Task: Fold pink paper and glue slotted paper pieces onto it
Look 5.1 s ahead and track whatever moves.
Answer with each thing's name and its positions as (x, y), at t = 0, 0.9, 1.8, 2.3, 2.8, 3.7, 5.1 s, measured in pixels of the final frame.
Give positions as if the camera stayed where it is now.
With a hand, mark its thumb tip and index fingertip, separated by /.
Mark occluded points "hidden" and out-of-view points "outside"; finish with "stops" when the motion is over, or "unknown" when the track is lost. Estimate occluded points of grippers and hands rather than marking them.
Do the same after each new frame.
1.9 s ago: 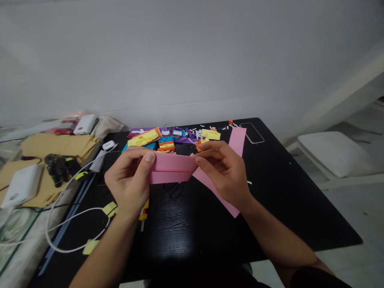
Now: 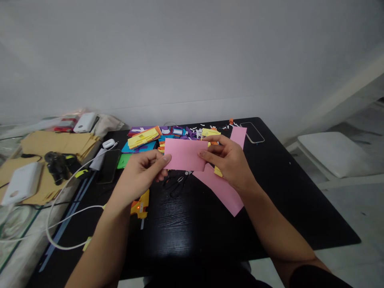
folded pink paper: (185, 155) (181, 144) (184, 145) (181, 154) (184, 180) (172, 181) (190, 186)
left hand: (174, 156)/(166, 172) (168, 146)/(161, 166) (175, 155)/(165, 169) (166, 152)/(163, 146) (184, 168)/(181, 170) (174, 163)/(173, 166) (186, 168)/(185, 171)
right hand: (195, 152)/(200, 141) (200, 153)/(202, 137) (197, 147)/(200, 148) (194, 156)/(197, 158) (188, 168)/(185, 172) (200, 160)/(202, 163) (188, 170)/(187, 171)

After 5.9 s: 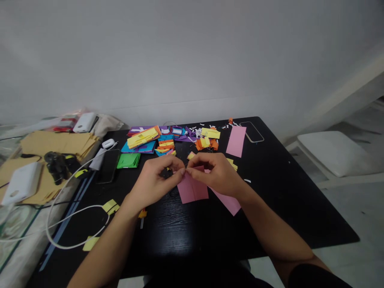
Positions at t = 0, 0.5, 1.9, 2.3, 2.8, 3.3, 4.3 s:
folded pink paper: (193, 186) (195, 176) (185, 166) (186, 165) (185, 178) (178, 182) (188, 161)
left hand: (184, 169)/(184, 174) (172, 159)/(171, 160) (176, 157)/(175, 157) (173, 156)/(173, 154) (181, 161)/(181, 160) (181, 167)/(180, 170) (173, 157)/(174, 147)
right hand: (187, 171)/(186, 172) (194, 158)/(194, 160) (203, 137)/(187, 156) (192, 157)/(190, 152) (186, 164)/(187, 157) (194, 169)/(195, 170) (193, 154)/(201, 145)

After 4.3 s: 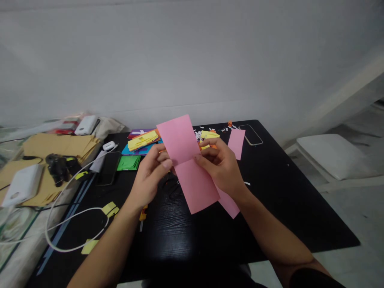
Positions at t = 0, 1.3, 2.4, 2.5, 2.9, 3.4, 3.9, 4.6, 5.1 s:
folded pink paper: (188, 163) (183, 183) (192, 185) (194, 181) (191, 173) (191, 166) (197, 192) (188, 197) (188, 196)
left hand: (173, 160)/(174, 150) (182, 167)/(183, 169) (182, 167)/(182, 172) (178, 166)/(177, 171) (178, 166)/(179, 166) (178, 163)/(178, 166) (183, 173)/(191, 167) (186, 181)/(184, 187) (186, 178)/(184, 184)
right hand: (192, 156)/(200, 148) (190, 169)/(193, 170) (186, 169)/(186, 171) (190, 165)/(190, 166) (192, 160)/(192, 160) (194, 152)/(203, 153) (187, 174)/(187, 180) (192, 183)/(188, 185) (190, 179)/(187, 183)

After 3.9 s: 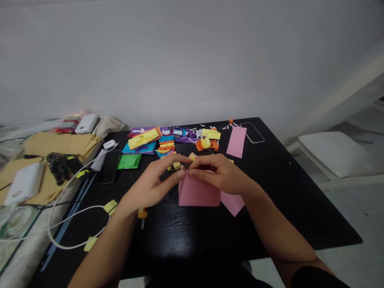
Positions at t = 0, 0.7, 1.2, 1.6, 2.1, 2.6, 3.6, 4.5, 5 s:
folded pink paper: (198, 190) (189, 195) (189, 194) (191, 191) (194, 203) (196, 216) (187, 218) (178, 217) (181, 220)
left hand: (184, 172)/(192, 165) (187, 180)/(185, 185) (187, 176)/(185, 182) (188, 172)/(186, 178) (190, 188)/(190, 192) (187, 224)/(192, 207) unknown
right hand: (188, 172)/(188, 178) (192, 181)/(188, 184) (191, 178)/(188, 182) (191, 173)/(190, 178) (194, 189)/(193, 193) (212, 225)/(198, 207) (207, 227)/(200, 204) (209, 227)/(200, 205) (209, 213)/(196, 204)

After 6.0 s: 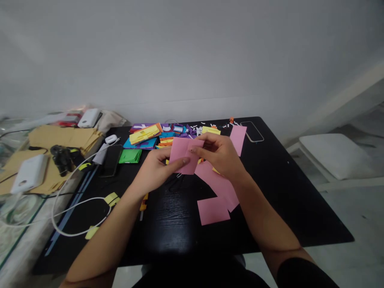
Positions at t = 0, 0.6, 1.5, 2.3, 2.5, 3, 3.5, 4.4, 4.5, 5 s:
folded pink paper: (185, 155) (187, 150) (182, 141) (186, 140) (186, 142) (182, 149) (180, 158) (184, 164) stops
left hand: (190, 159)/(192, 157) (177, 154)/(183, 144) (179, 150)/(182, 156) (183, 146)/(179, 155) (180, 145)/(176, 152) (182, 149)/(179, 138) (183, 151)/(185, 144) (183, 155)/(187, 149) stops
right hand: (187, 150)/(191, 147) (191, 156)/(189, 146) (192, 152)/(188, 151) (195, 144)/(199, 144) (196, 144)/(201, 138) (192, 149)/(193, 150) (189, 152)/(188, 149) stops

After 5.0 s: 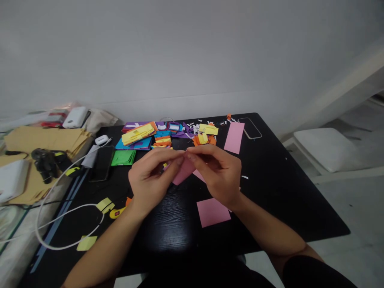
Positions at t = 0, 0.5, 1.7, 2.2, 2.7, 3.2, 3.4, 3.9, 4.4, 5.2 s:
folded pink paper: (184, 170) (183, 170) (181, 173) (181, 165) (182, 163) (184, 162) (186, 163) (179, 161) stops
left hand: (180, 159)/(184, 152) (180, 159)/(184, 152) (180, 158)/(180, 161) (174, 154)/(174, 158) (173, 153)/(175, 157) (174, 150)/(172, 155) (175, 151)/(173, 157) (177, 148)/(175, 153) (183, 156)/(183, 152) (179, 155)/(179, 155)
right hand: (188, 155)/(186, 152) (189, 156)/(185, 152) (185, 160)/(178, 157) (188, 153)/(193, 144) (184, 155)/(188, 155) (182, 157)/(187, 158) (182, 156)/(188, 158) (176, 172)/(180, 160) (184, 157)/(191, 150) (186, 158)/(189, 152)

